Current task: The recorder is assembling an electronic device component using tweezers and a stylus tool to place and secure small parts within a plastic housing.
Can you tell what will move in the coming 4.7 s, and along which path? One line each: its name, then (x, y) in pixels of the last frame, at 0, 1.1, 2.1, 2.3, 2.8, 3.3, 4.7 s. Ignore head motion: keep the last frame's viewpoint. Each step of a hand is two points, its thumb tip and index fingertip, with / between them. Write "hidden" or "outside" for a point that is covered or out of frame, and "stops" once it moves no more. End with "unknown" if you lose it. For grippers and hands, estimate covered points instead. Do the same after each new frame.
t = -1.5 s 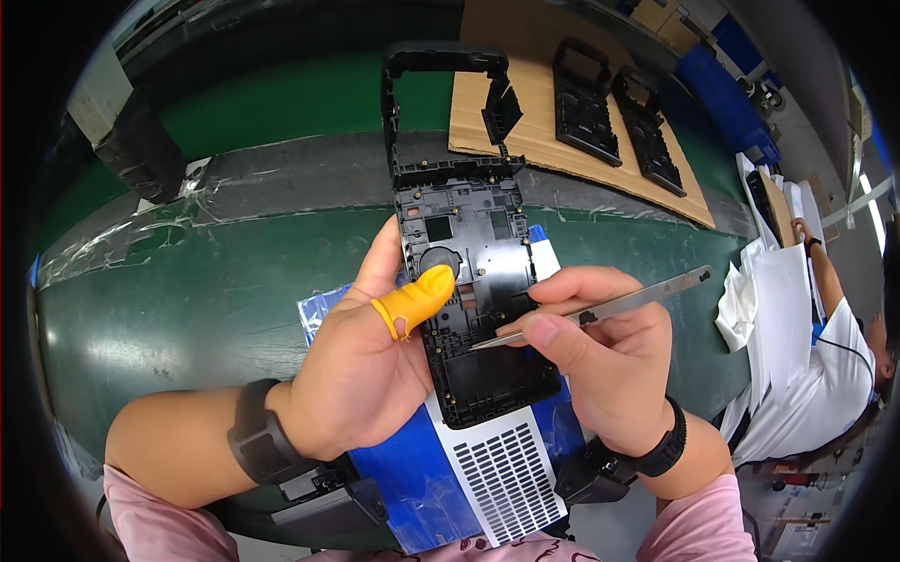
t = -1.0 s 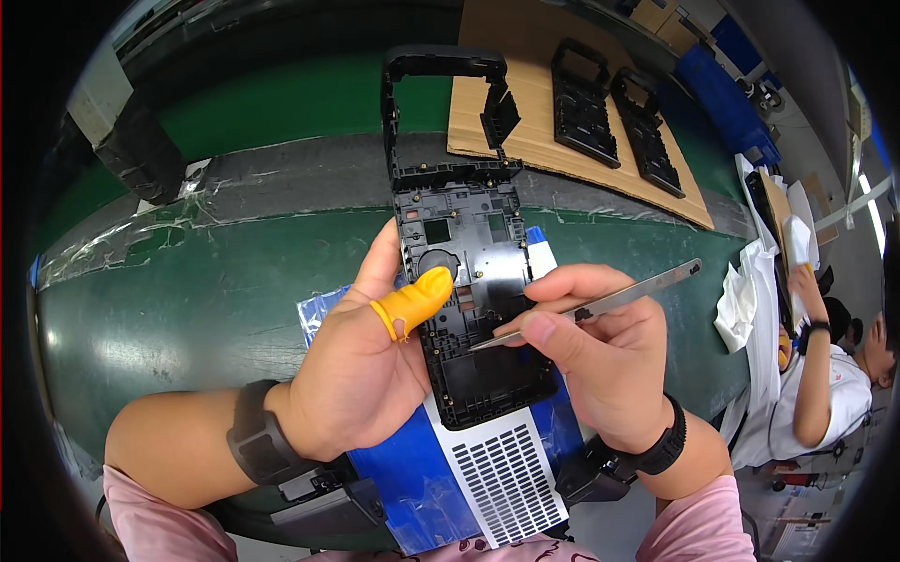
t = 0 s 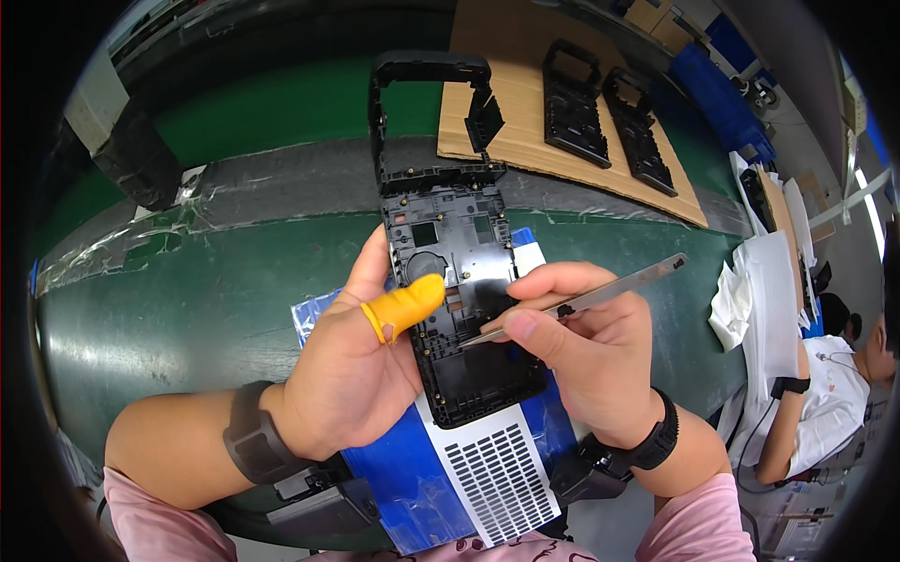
metal tweezers: (577, 302) (590, 389) (621, 272) (631, 300) (617, 323) (614, 321) hidden
black plastic housing: (449, 257) (314, 177) (421, 198) (422, 197) (445, 226) (450, 228) (460, 230)
left hand: (432, 278)/(438, 213) (374, 205)/(384, 137) (397, 238)/(410, 189) (424, 257)/(437, 192) (424, 288)/(456, 221) (439, 321)/(456, 226) (452, 341)/(450, 226)
right hand: (516, 324)/(514, 284) (564, 395)/(535, 372) (607, 277)/(602, 218) (606, 306)/(607, 247) (583, 327)/(579, 280) (581, 324)/(572, 278) unknown

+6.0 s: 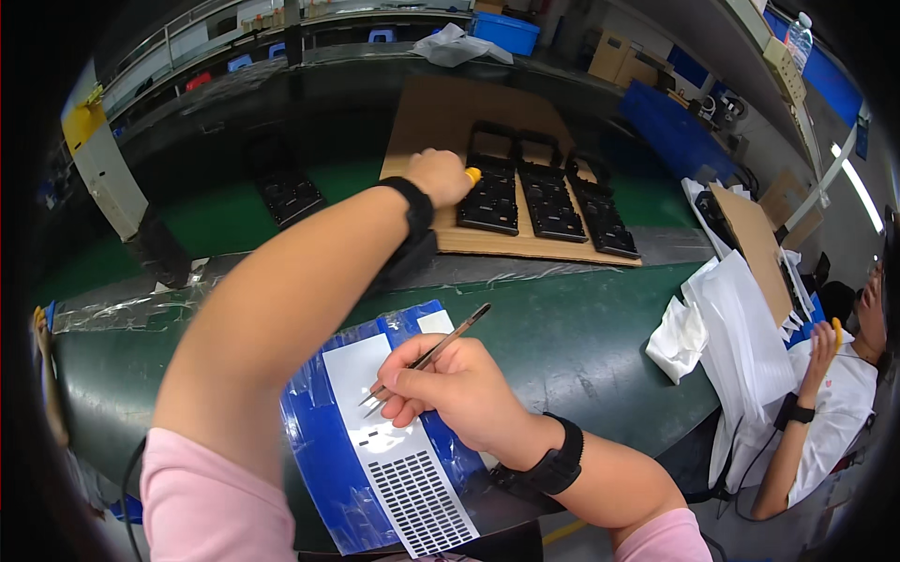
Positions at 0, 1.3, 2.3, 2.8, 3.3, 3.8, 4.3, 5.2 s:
metal tweezers: (429, 357) (442, 393) (442, 382) (441, 379) (435, 388) (431, 397) (454, 377) (438, 384)
black plastic housing: (489, 183) (298, 306) (315, 337) (312, 336) (266, 273) (280, 286) (305, 321) (328, 358)
left hand: (457, 178)/(442, 179) (280, 303)/(317, 291) (296, 347)/(343, 326) (321, 368)/(346, 325) (294, 334)/(277, 252) (252, 289)/(280, 257) (279, 317)/(320, 299) (313, 364)/(355, 339)
right hand: (385, 375)/(381, 379) (409, 404)/(407, 390) (415, 393)/(408, 364) (412, 390)/(405, 361) (408, 399)/(407, 376) (397, 411)/(393, 398) (433, 386)/(429, 357) (416, 395)/(409, 365)

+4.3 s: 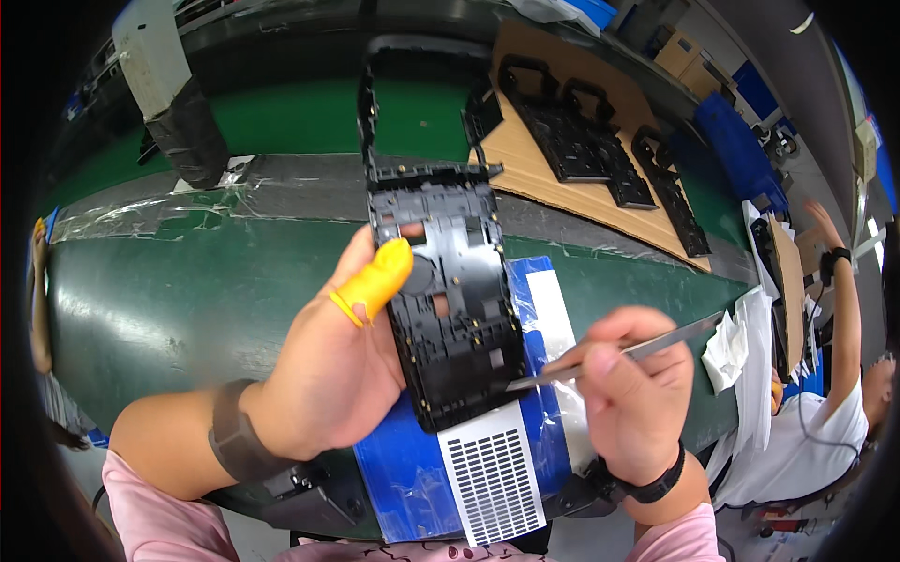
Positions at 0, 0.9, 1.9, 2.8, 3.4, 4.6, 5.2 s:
metal tweezers: (616, 355) (596, 362) (598, 332) (556, 300) (593, 348) (477, 223) (717, 520)
black plastic housing: (442, 253) (484, 309) hidden (88, 151) stops
black plastic housing: (557, 126) (557, 126) (557, 126) (532, 128) (421, 283) (279, 328) (279, 328)
white sheet of small black stickers: (485, 450) (485, 450) (485, 450) (485, 450) (485, 450) (485, 401) (500, 489)
left hand: (389, 239)/(436, 227) (443, 316)/(483, 287) (471, 66)/(448, 68) (490, 112)/(475, 115) (321, 223)/(354, 214) (398, 472)/(407, 418) (414, 491)/(427, 403)
right hand: (588, 362)/(586, 328) (563, 371)/(561, 333) (555, 336)/(548, 317) (528, 303)/(518, 301) (561, 361)/(553, 362) (484, 264)/(498, 263) (667, 457)/(691, 451)

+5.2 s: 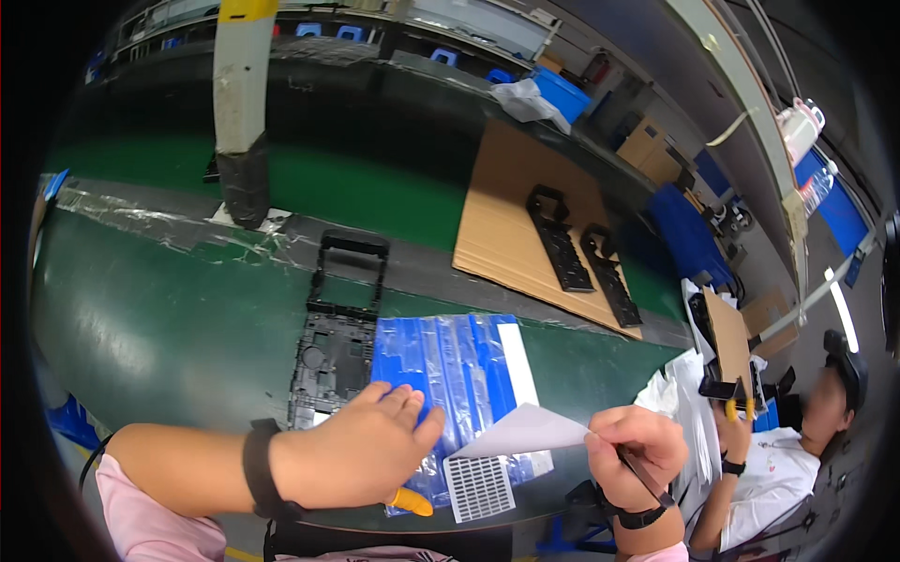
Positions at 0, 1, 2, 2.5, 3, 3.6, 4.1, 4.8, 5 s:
metal tweezers: (640, 473) (549, 409) (497, 427) (557, 388) (503, 409) (541, 348) (545, 349) (544, 352) (561, 352)
black plastic housing: (335, 341) (335, 341) (335, 341) (335, 341) (340, 355) (466, 270) (470, 278) (469, 279) (475, 275)
white sheet of small black stickers: (495, 447) (499, 354) (465, 383) stops
left hand: (417, 484)/(432, 415) (505, 310)/(490, 305) (427, 327)/(426, 319) (394, 286)/(371, 260) (304, 345)/(287, 343) (452, 249)/(463, 245) (448, 262)/(465, 251) (448, 264)/(464, 252) (458, 265)/(471, 249)
right hand: (596, 438)/(608, 425) (519, 436)/(525, 420) (484, 454)/(507, 396) (527, 398)/(507, 417) (497, 378)/(484, 451) (528, 351)/(518, 350) (523, 350)/(520, 350) (522, 352)/(519, 349) (543, 354)/(541, 343)

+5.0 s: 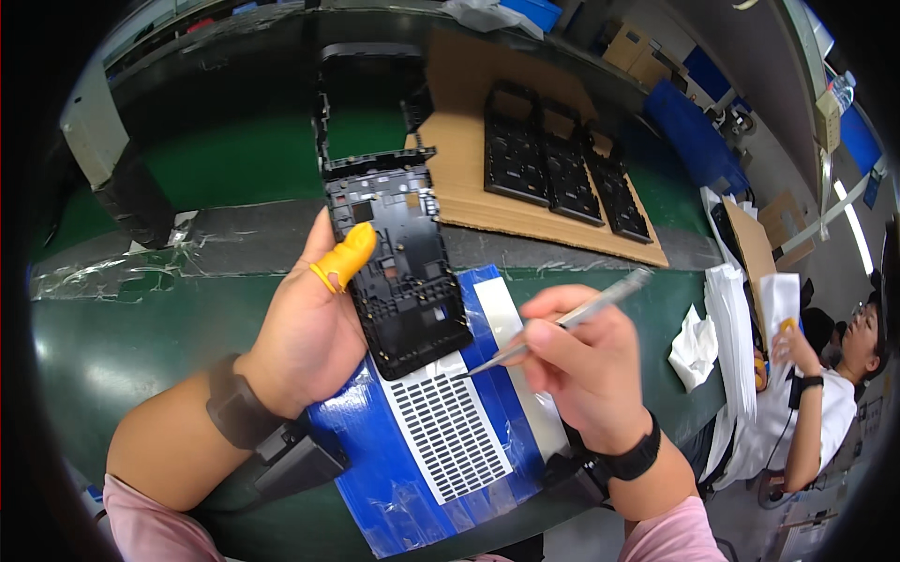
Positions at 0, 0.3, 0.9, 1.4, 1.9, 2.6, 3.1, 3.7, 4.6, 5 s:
metal tweezers: (560, 325) (588, 379) (574, 378) (574, 366) (537, 328) (595, 350) (579, 366) (583, 367) (563, 323) (542, 318)
black plastic housing: (391, 232) (459, 302) (441, 293) (447, 279) (354, 188) (427, 277) (474, 315) (480, 322) (333, 144) (308, 113)
black plastic housing: (515, 148) (515, 148) (515, 148) (515, 148) (515, 148) (515, 148) (515, 148) (515, 148) (515, 148) (504, 115)
left hand: (361, 222)/(388, 189) (425, 308)/(448, 267) (415, 313)/(437, 265) (464, 402)/(434, 245) (307, 182)/(340, 147) (382, 262)/(425, 241) (428, 322)/(455, 280) (433, 330)/(453, 283) (456, 128)/(439, 113) (423, 109)/(425, 102)
right hand: (531, 333)/(525, 314) (558, 395)/(559, 346) (542, 395)/(540, 348) (552, 370)/(550, 331) (494, 339)/(489, 316) (571, 354)/(570, 312) (549, 367)/(550, 326) (549, 377)/(548, 333) (523, 330)/(517, 316) (498, 333)/(494, 322)

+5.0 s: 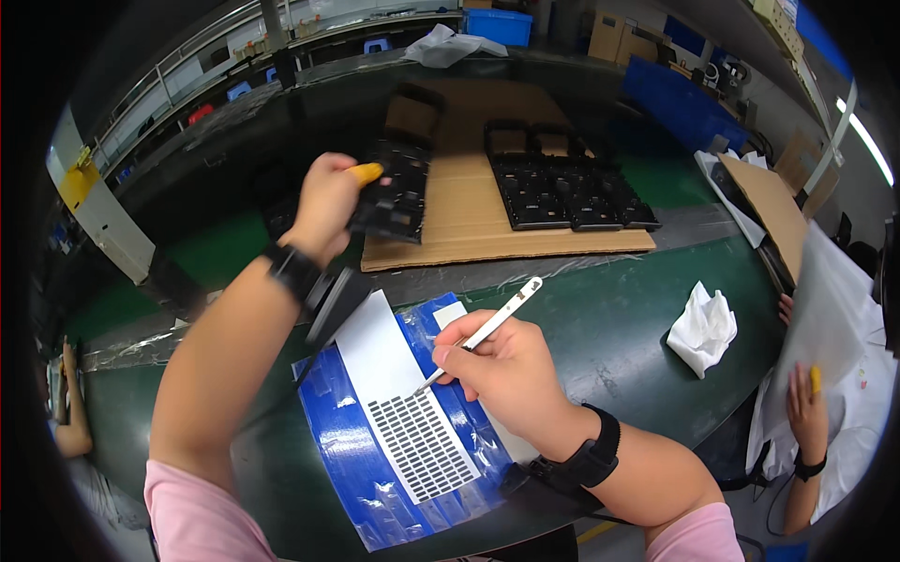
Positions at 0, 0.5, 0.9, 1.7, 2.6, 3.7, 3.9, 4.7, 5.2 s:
metal tweezers: (480, 334) (479, 337) (478, 335) (471, 359) (469, 362) (469, 362) (506, 318) (470, 348) (475, 358)
black plastic housing: (395, 171) (277, 281) (276, 284) (336, 320) (342, 327) (350, 323) (295, 294) (242, 297) (345, 333)
left hand: (365, 175)/(366, 169) (313, 289)/(307, 253) (307, 286)/(308, 251) (350, 337)/(363, 296) (356, 350)/(364, 301) (386, 396)/(362, 297) (359, 355)/(325, 254) (276, 274)/(303, 249) (345, 339)/(368, 303)
right hand: (437, 354)/(435, 345) (447, 353)/(444, 342) (444, 356)/(439, 344) (446, 369)/(440, 339) (442, 372)/(436, 347) (441, 373)/(432, 347) (477, 322)/(469, 305) (438, 364)/(431, 347) (452, 362)/(446, 335)

